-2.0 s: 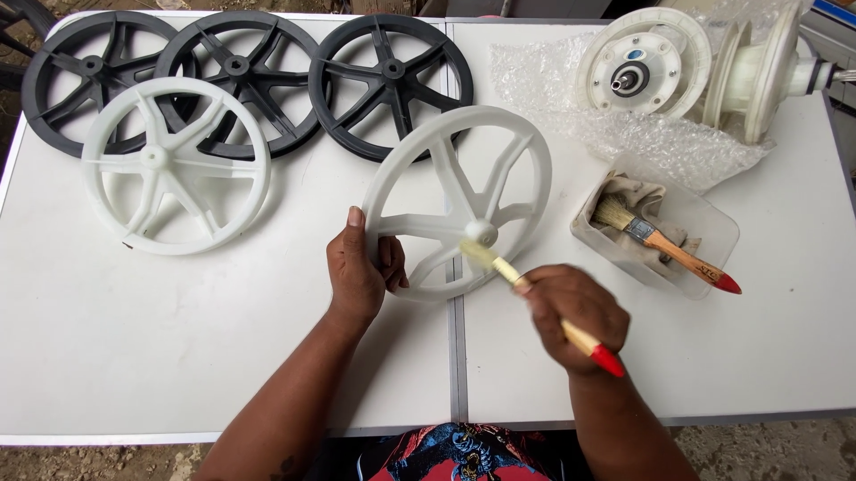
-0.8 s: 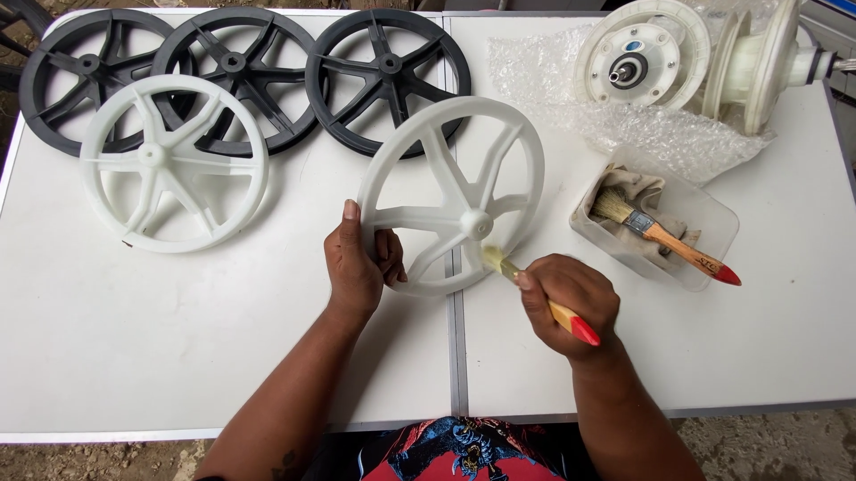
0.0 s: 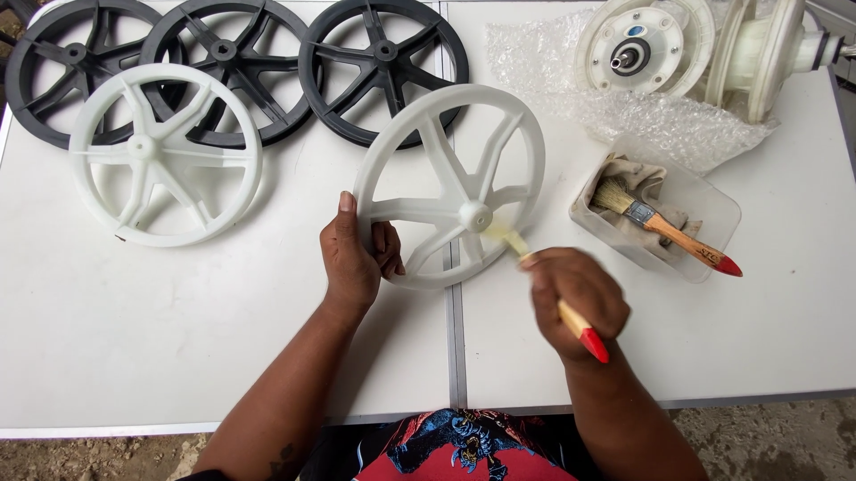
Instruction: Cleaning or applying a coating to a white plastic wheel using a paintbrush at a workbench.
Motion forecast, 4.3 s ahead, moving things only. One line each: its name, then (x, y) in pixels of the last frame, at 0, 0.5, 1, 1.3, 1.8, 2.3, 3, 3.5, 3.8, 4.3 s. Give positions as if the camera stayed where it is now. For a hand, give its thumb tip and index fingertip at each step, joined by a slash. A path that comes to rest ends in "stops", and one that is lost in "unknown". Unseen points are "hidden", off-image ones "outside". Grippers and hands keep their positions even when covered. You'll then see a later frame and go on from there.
white plastic spoked wheel: (467, 204) (468, 208) (464, 206) (468, 209) (464, 206) (468, 208) (467, 212) (451, 196) stops
wooden paintbrush with red tip and gold ferrule: (547, 286) (543, 300) (538, 291) (567, 267) (568, 253) (511, 281) (497, 292) (490, 284) (556, 248) (524, 265)
left hand: (341, 201)/(377, 252) (342, 202)/(379, 254) (338, 201)/(376, 253) (341, 202)/(378, 255) (339, 200)/(377, 252) (343, 202)/(380, 255) (343, 201)/(380, 254) (329, 188)/(366, 240) (325, 182)/(364, 237) (324, 181)/(362, 236)
right hand: (531, 269)/(531, 270) (533, 291)/(527, 293) (532, 279)/(521, 285) (567, 268)/(548, 256) (553, 247)/(544, 251) (492, 302)/(483, 271) (472, 297)/(473, 285) (485, 273)/(495, 286) (550, 257)/(534, 242) (504, 250)/(502, 263)

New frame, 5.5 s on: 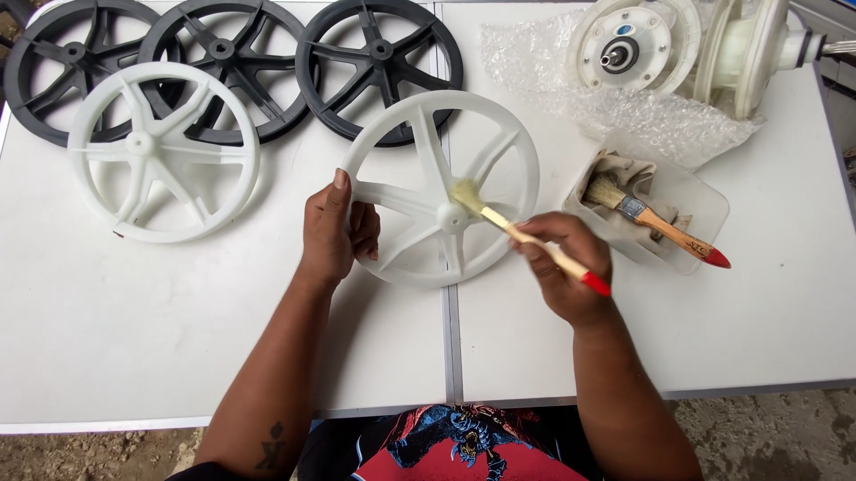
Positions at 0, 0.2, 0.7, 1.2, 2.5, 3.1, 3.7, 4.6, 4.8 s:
white plastic spoked wheel: (448, 206) (430, 194) (422, 189) (426, 191) (433, 173) (405, 203) (437, 168) (446, 158) (449, 161)
wooden paintbrush with red tip and gold ferrule: (528, 239) (548, 231) (546, 238) (599, 209) (552, 190) (518, 193) (559, 180) (487, 268) (473, 253)
left hand: (336, 171)/(354, 228) (317, 160)/(337, 217) (310, 151)/(334, 208) (307, 165)/(335, 219) (313, 163)/(361, 154) (272, 193)/(354, 234) (349, 212)/(409, 199) (362, 208)/(425, 174) (369, 211)/(423, 177)
right hand: (527, 242)/(528, 227) (546, 220)/(545, 232) (538, 229)/(533, 239) (615, 213)/(600, 179) (517, 214)/(522, 197) (489, 213)/(495, 186) (536, 191)/(556, 165) (482, 280)/(487, 267) (478, 274)/(482, 257)

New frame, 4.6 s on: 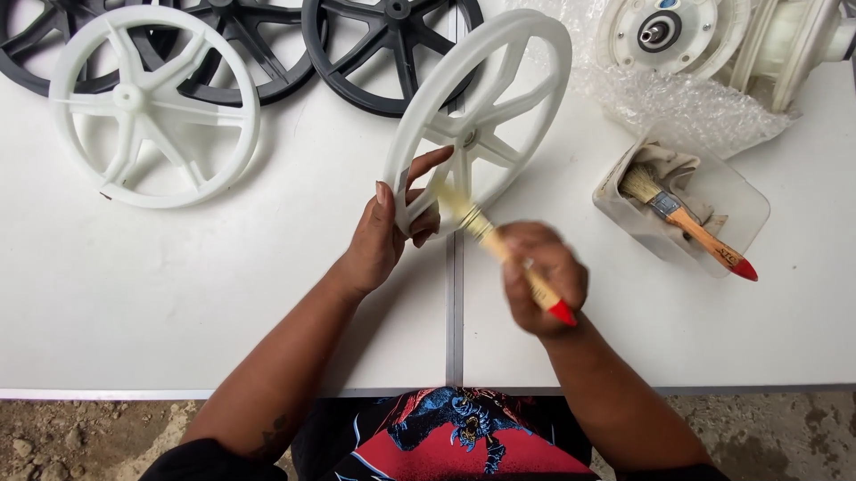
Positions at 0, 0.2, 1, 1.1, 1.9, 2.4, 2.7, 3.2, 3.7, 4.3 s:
white plastic spoked wheel: (472, 134) (475, 137) (478, 140) (480, 142) (474, 139) (474, 138) (471, 137) (462, 137) (343, 95) (345, 174)
wooden paintbrush with red tip and gold ferrule: (506, 255) (492, 239) (516, 236) (538, 212) (516, 246) (511, 228) (499, 244) (527, 258) (590, 251) (592, 247)
left hand: (379, 184)/(444, 149) (385, 187)/(442, 152) (372, 180)/(446, 185) (375, 181)/(447, 189) (377, 182)/(441, 192) (370, 177)/(437, 191) (368, 177)/(436, 191) (349, 158)/(425, 181) (186, 160)/(310, 157) (391, 278)/(358, 231)
right hand: (500, 269)/(506, 254) (496, 262)/(501, 243) (523, 236)/(524, 231) (531, 227)/(535, 216) (519, 229)/(518, 239) (513, 227)/(509, 235) (498, 236)/(504, 250) (535, 242)/(518, 257) (625, 250)/(586, 244) (620, 251)/(597, 242)

